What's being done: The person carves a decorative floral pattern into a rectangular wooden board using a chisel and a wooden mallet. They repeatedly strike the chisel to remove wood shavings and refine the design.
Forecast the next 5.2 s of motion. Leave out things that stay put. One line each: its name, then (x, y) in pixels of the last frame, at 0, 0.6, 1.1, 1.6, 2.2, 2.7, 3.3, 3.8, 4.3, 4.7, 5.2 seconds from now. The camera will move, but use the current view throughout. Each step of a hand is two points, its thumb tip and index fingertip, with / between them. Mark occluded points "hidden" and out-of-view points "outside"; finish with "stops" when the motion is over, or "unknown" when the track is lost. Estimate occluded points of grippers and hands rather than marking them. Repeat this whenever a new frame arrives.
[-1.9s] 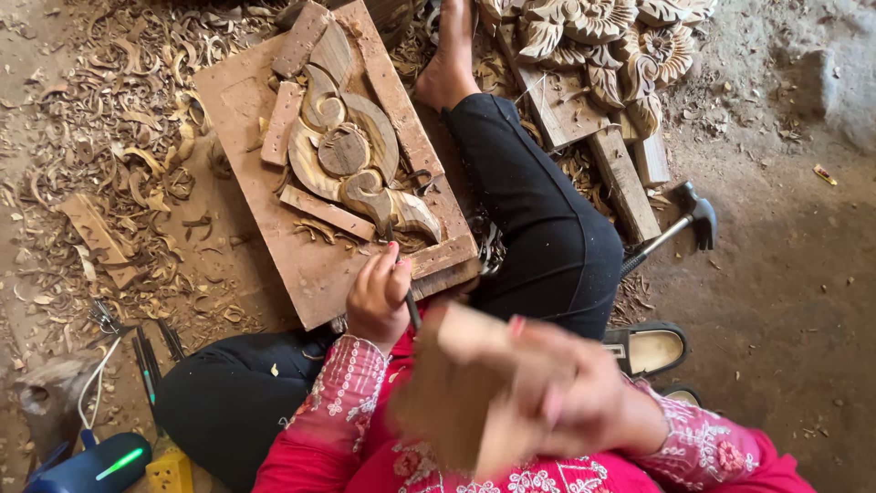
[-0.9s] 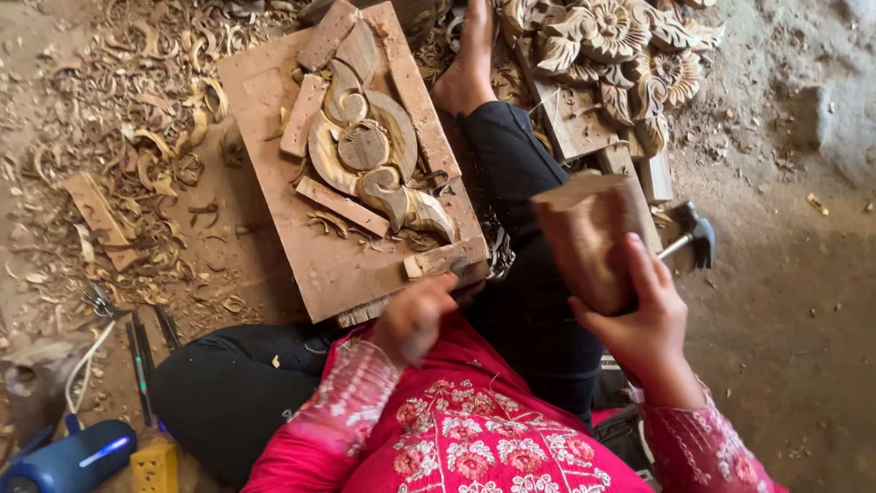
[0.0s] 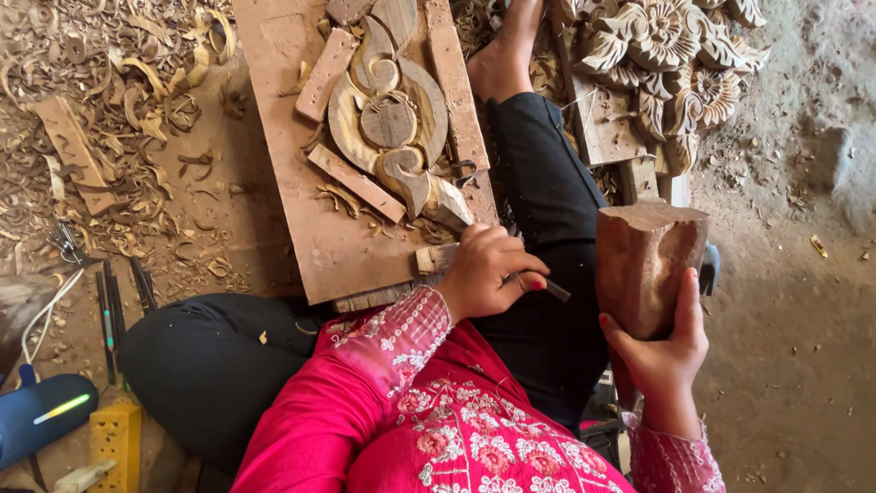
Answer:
wooden mallet: (647, 281) (621, 353) (610, 313) (631, 307) (604, 330) (683, 284) (686, 246) (593, 69) (629, 72) (642, 92) (639, 82)
flat metal chisel: (513, 260) (488, 276) (468, 281) (503, 275) (490, 271) (465, 216) (470, 150) (495, 150) (505, 152) (494, 128) (494, 141)
left hand: (547, 288)/(540, 275) (503, 291)/(487, 277) (494, 336)/(469, 317) (529, 306)/(511, 284) (518, 299)/(499, 281) (478, 219)/(478, 210) (481, 169)/(469, 162) (495, 172)/(485, 152) (499, 182)/(491, 163) (502, 164)/(491, 151) (493, 170)/(487, 154)
right hand: (605, 317)/(690, 271) (552, 393)/(606, 335) (577, 368)/(667, 310) (586, 368)/(686, 304) (554, 381)/(617, 309) (621, 332)/(742, 296) (627, 306)/(749, 255) (597, 110)/(645, 36) (619, 124)/(685, 30) (621, 148)/(712, 49) (609, 121)/(700, 28)

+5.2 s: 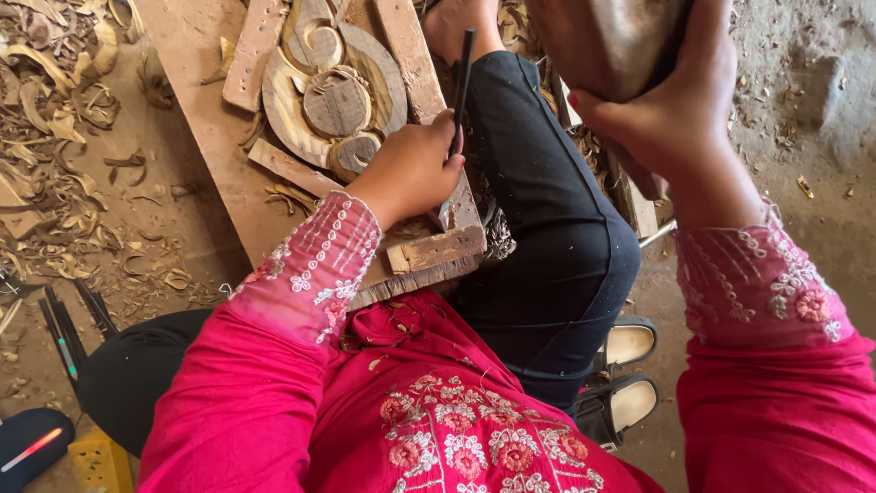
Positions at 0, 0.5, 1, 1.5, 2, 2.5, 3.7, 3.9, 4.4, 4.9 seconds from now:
wooden mallet: (612, 52) (613, 37) (612, 54) (619, 66) (558, 41) (582, 45) (634, 355) (653, 366) (659, 348) (695, 342)
flat metal chisel: (457, 126) (471, 134) (483, 148) (448, 132) (441, 124) (433, 134) (508, 270) (506, 269) (503, 258) (506, 257)
left hand: (460, 158)/(451, 141) (469, 166)/(463, 138) (476, 182)/(473, 156) (454, 156)/(444, 140) (451, 151)/(439, 133) (454, 159)/(440, 151) (552, 315)/(525, 302) (552, 312)/(524, 299) (548, 298)/(520, 285) (552, 294)/(523, 282)
right hand: (581, 98)/outside (595, 90)/outside (604, 120)/(693, 13) (602, 128)/(714, 18) (547, 92)/outside (550, 91)/outside (590, 388)/(675, 321) (558, 388)/(619, 330) (564, 382)/(581, 333) (581, 368)/(632, 317)

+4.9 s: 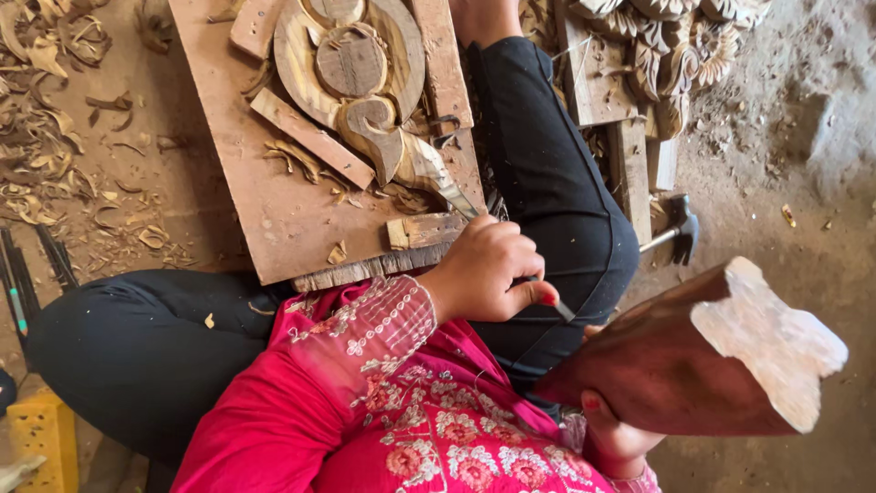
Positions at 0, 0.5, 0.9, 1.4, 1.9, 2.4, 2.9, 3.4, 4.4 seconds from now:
wooden mallet: (691, 363) (634, 313) (687, 317) (684, 297) (662, 265) (630, 232) (684, 236) (624, 198) (249, 103)
flat metal chisel: (511, 256) (499, 232) (501, 225) (498, 217) (496, 203) (487, 182) (445, 154) (319, 175) (360, 167)
left hand: (555, 300)/(524, 283) (556, 276)/(524, 264) (561, 267)/(525, 255) (562, 253)/(529, 243) (565, 227)/(529, 225) (560, 193)/(528, 196) (470, 177)/(462, 158) (344, 170)/(334, 167) (373, 162)/(359, 153)
right hand: (573, 377)/(630, 331) (563, 369)/(618, 313) (591, 357)/(654, 299) (581, 339)/(634, 288) (586, 322)/(701, 250) (574, 293)/(696, 219) (634, 286)/(732, 228) (578, 258)/(686, 175) (289, 93)/(175, 76)

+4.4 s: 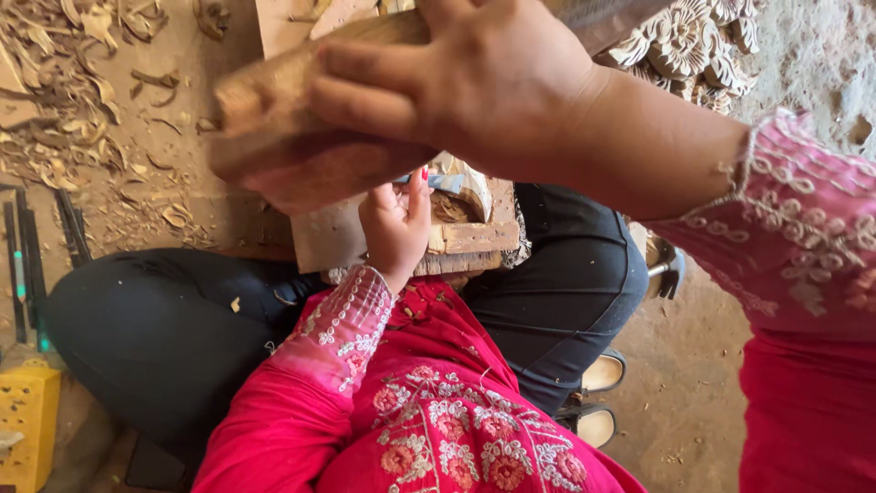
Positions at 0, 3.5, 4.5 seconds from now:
wooden mallet: (370, 116) hidden (611, 52)
flat metal chisel: (408, 179) (488, 141) (501, 150)
left hand: (422, 176)/(409, 166) (494, 159)/(481, 150) (493, 181)/(489, 177)

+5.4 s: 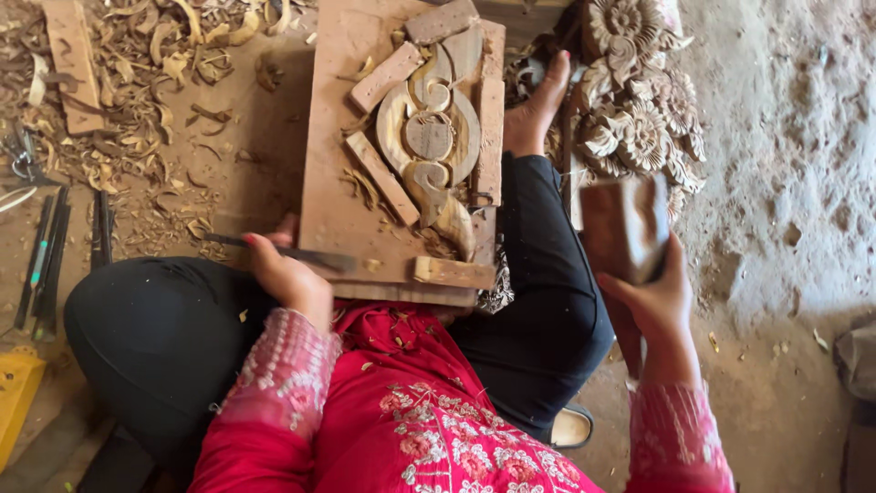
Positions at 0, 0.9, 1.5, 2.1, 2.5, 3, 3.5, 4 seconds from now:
wooden mallet: (626, 246) (363, 71) (363, 71) (363, 71) (400, 186) (527, 215) (518, 201) (528, 171)
flat metal chisel: (281, 251) (218, 152) (196, 57) (147, 49) (293, 238) (388, 241) (379, 231) (389, 236)
wooden board with floral carving: (404, 151) (371, 108) (377, 134) (348, 194) stops
left hand: (240, 238)/(271, 239) (185, 135)/(227, 150) (168, 21)/(201, 48) (112, 7)/(164, 57) (302, 254)/(289, 261) (398, 237)/(403, 236) (412, 235)/(402, 230) (421, 236)/(409, 232)
right hand: (600, 278)/(660, 228) (508, 12)/(519, 17) (543, 151)/(539, 156) (454, 240)/(480, 222) (387, 223)/(444, 139) (520, 263)/(559, 199) (504, 262)/(553, 197) (514, 245)/(566, 165)

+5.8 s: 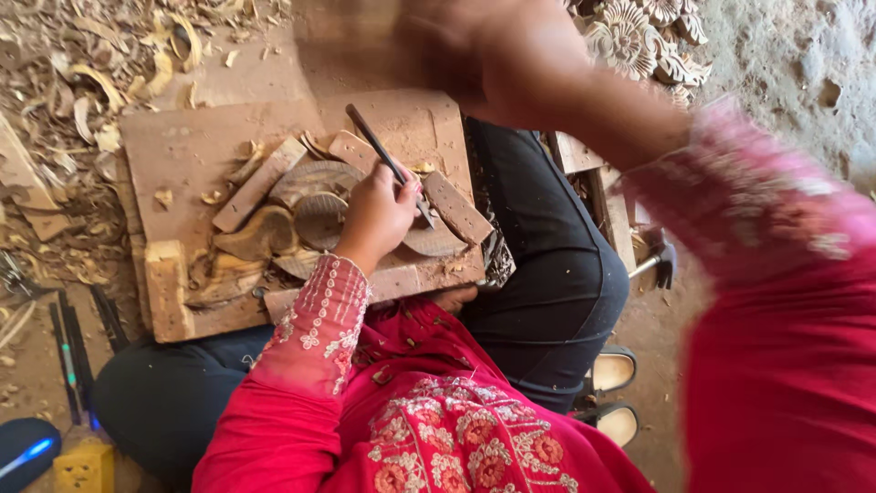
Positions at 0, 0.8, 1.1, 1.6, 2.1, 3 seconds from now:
wooden mallet: (383, 48) (442, 46) (510, 68) (522, 79) (548, 55) hidden
flat metal chisel: (390, 164) (408, 167) (380, 210) (393, 160) (420, 150) (427, 165)
left hand: (414, 182)/(407, 181) (425, 186)/(417, 181) (405, 210)/(399, 207) (413, 170)/(403, 167) (432, 171)/(421, 164) (438, 177)/(423, 167)
right hand: (462, 107)/(410, 31) (485, 98)/(495, 1) (521, 141)/(571, 22) (531, 147)/(598, 24) (529, 95)/outside unknown

